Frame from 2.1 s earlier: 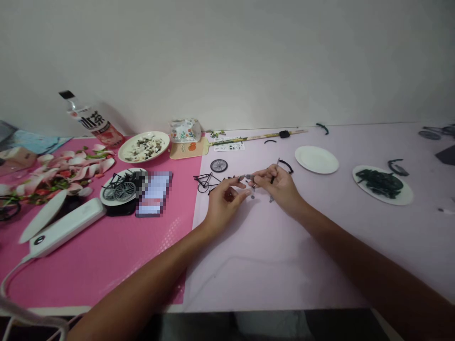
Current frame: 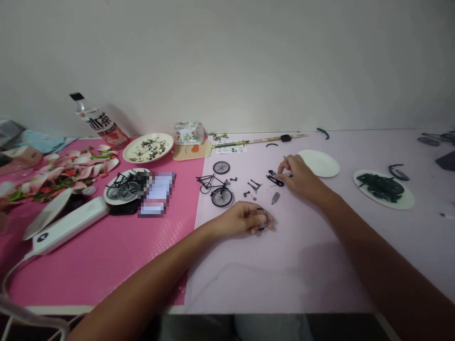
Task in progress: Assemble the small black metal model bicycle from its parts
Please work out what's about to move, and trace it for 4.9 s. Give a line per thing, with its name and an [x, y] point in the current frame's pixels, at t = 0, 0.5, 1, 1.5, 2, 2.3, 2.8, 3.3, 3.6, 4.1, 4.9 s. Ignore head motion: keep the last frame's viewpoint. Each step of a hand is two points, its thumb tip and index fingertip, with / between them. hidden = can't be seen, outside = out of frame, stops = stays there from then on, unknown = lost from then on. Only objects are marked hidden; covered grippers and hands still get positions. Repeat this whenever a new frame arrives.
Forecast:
black model bicycle frame with wheel: [215, 189] [215, 189] [215, 189] [214, 181] [209, 176] stops
small thin screwdriver: [287, 164] [287, 163] [287, 162] [283, 164] hidden hidden hidden hidden hidden hidden [276, 181]
small gray chain and crank assembly: [262, 218] [261, 218] [240, 201] [222, 187] [219, 183] [223, 183] [230, 182] [241, 187] [244, 189] stops
left hand: [274, 218]/[273, 226] [274, 219]/[272, 226] [235, 182]/[233, 192] [222, 204]/[220, 196] [217, 195]/[216, 191] [224, 195]/[218, 193] [233, 179]/[236, 180] [249, 186]/[252, 183] [256, 193]/[259, 196] [256, 192]/[259, 195] [256, 194]/[256, 200]
right hand: [275, 173]/[287, 171] [274, 171]/[286, 172] [276, 170]/[288, 172] [274, 171]/[286, 174] [243, 207]/[247, 210] [241, 203]/[233, 205] [242, 199]/[240, 203] [260, 183]/[259, 188] [258, 183]/[260, 190] [258, 185]/[267, 192] [249, 188]/[268, 188]

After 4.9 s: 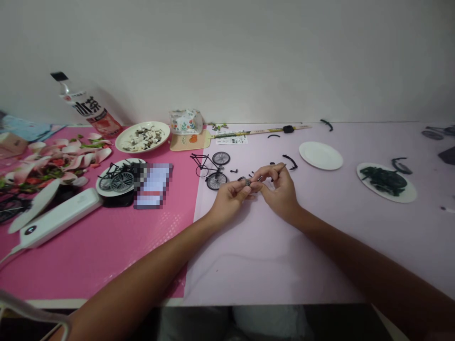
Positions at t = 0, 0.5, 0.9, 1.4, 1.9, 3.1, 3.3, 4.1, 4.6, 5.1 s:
left hand: [259, 186]/[258, 194] [254, 187]/[255, 194] [257, 188]/[261, 193] [258, 187]/[262, 193] [258, 185]/[259, 193] [256, 186]/[258, 192] [257, 186]/[258, 191] [252, 188]/[259, 190] [251, 189]/[257, 198] [246, 194]/[248, 205]
right hand: [251, 181]/[270, 181] [253, 182]/[270, 183] [258, 182]/[270, 191] [259, 184]/[269, 192] [257, 182]/[267, 188] [257, 184]/[269, 188] [255, 185]/[269, 185] [250, 186]/[272, 176] stops

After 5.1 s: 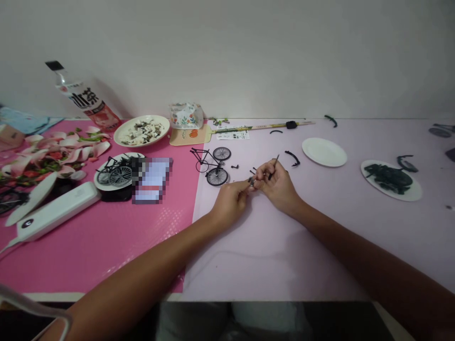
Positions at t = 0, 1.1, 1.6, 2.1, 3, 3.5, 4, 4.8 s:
small thin screwdriver: [273, 168] [265, 170] [264, 173] [262, 175] [259, 176] [259, 177] [263, 176] [260, 179]
small gray chain and crank assembly: [251, 180] [243, 176] [241, 176] [241, 176] [237, 173] [239, 174] stops
left hand: [246, 190]/[249, 202] [246, 180]/[253, 177] [245, 179]/[249, 177] [246, 179]/[251, 178] [245, 176]/[248, 172] [245, 177]/[250, 173] [242, 178]/[249, 172] [239, 180]/[251, 182]
right hand: [250, 183]/[272, 175] [265, 171]/[265, 173] [257, 174]/[258, 176] [255, 175]/[259, 178] [253, 180]/[256, 180] [253, 179]/[259, 185] [255, 175]/[257, 183] [255, 175]/[263, 191]

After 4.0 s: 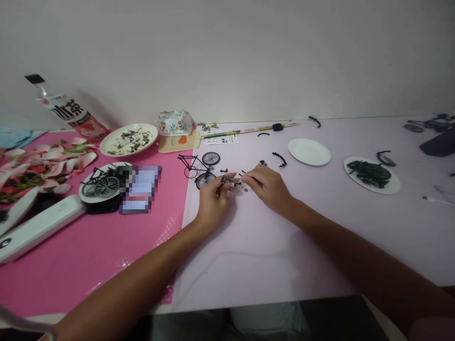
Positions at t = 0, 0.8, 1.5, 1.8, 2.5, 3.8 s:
small thin screwdriver: [250, 179] [247, 182] [249, 183] [246, 183] [240, 180] [237, 178]
left hand: [230, 182]/[237, 175] [227, 185]/[239, 185] [226, 186]/[237, 192] [227, 186]/[238, 178] [225, 184]/[237, 186] [224, 181]/[234, 175]
right hand: [242, 178]/[246, 186] [242, 178]/[251, 193] [240, 179]/[245, 191] [240, 181]/[246, 193] [239, 175]/[247, 198] [237, 181]/[240, 191]

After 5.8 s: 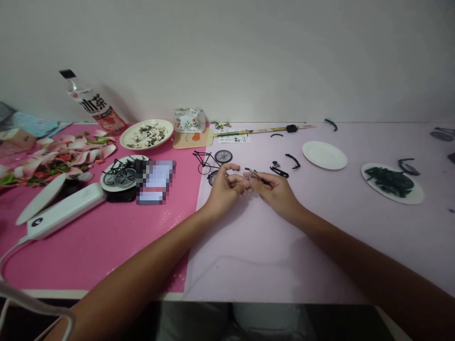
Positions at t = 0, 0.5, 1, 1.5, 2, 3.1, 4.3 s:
black model bicycle frame with wheel: [210, 165] [212, 165] [208, 164] [230, 168] [237, 169] [242, 174] [243, 173]
small thin screwdriver: [262, 181] [264, 181] [264, 182] [268, 176] [269, 177] [263, 191] [264, 191]
small gray chain and crank assembly: [250, 174] [251, 177] [250, 177] [257, 173] [256, 174] [247, 186] [240, 184]
left hand: [251, 182]/[238, 171] [229, 171]/[218, 164] [224, 178]/[216, 168] [241, 185]/[241, 173] [246, 187]/[247, 183] [253, 186]/[244, 191] [250, 181]/[233, 190]
right hand: [249, 181]/[244, 180] [248, 183]/[246, 180] [247, 183]/[245, 181] [253, 177]/[252, 172] [253, 177]/[253, 172] [253, 187]/[243, 182] [249, 189]/[243, 188]

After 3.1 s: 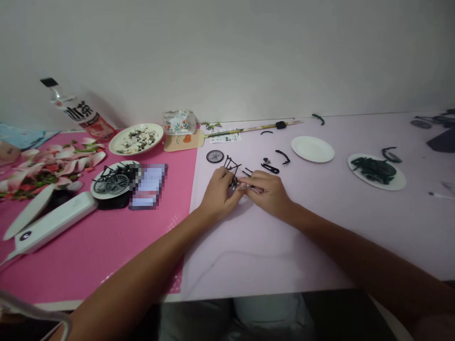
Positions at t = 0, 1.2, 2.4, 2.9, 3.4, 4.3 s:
black model bicycle frame with wheel: [232, 172] [232, 171] [238, 181] [242, 181] [245, 174] [240, 175]
small thin screwdriver: [255, 188] [254, 188] hidden hidden [265, 159] [266, 159]
small gray chain and crank assembly: [238, 184] [231, 183] [234, 190] [238, 188] [239, 174] [234, 166]
left hand: [244, 184]/[236, 189] [239, 179]/[225, 189] [247, 198]/[232, 195] [245, 198]/[242, 197] [245, 181]/[243, 179] [241, 175]/[233, 161]
right hand: [244, 185]/[234, 180] [240, 186]/[235, 186] [247, 175]/[240, 168] [252, 171]/[249, 173] [255, 165]/[254, 167] [254, 164]/[256, 166]

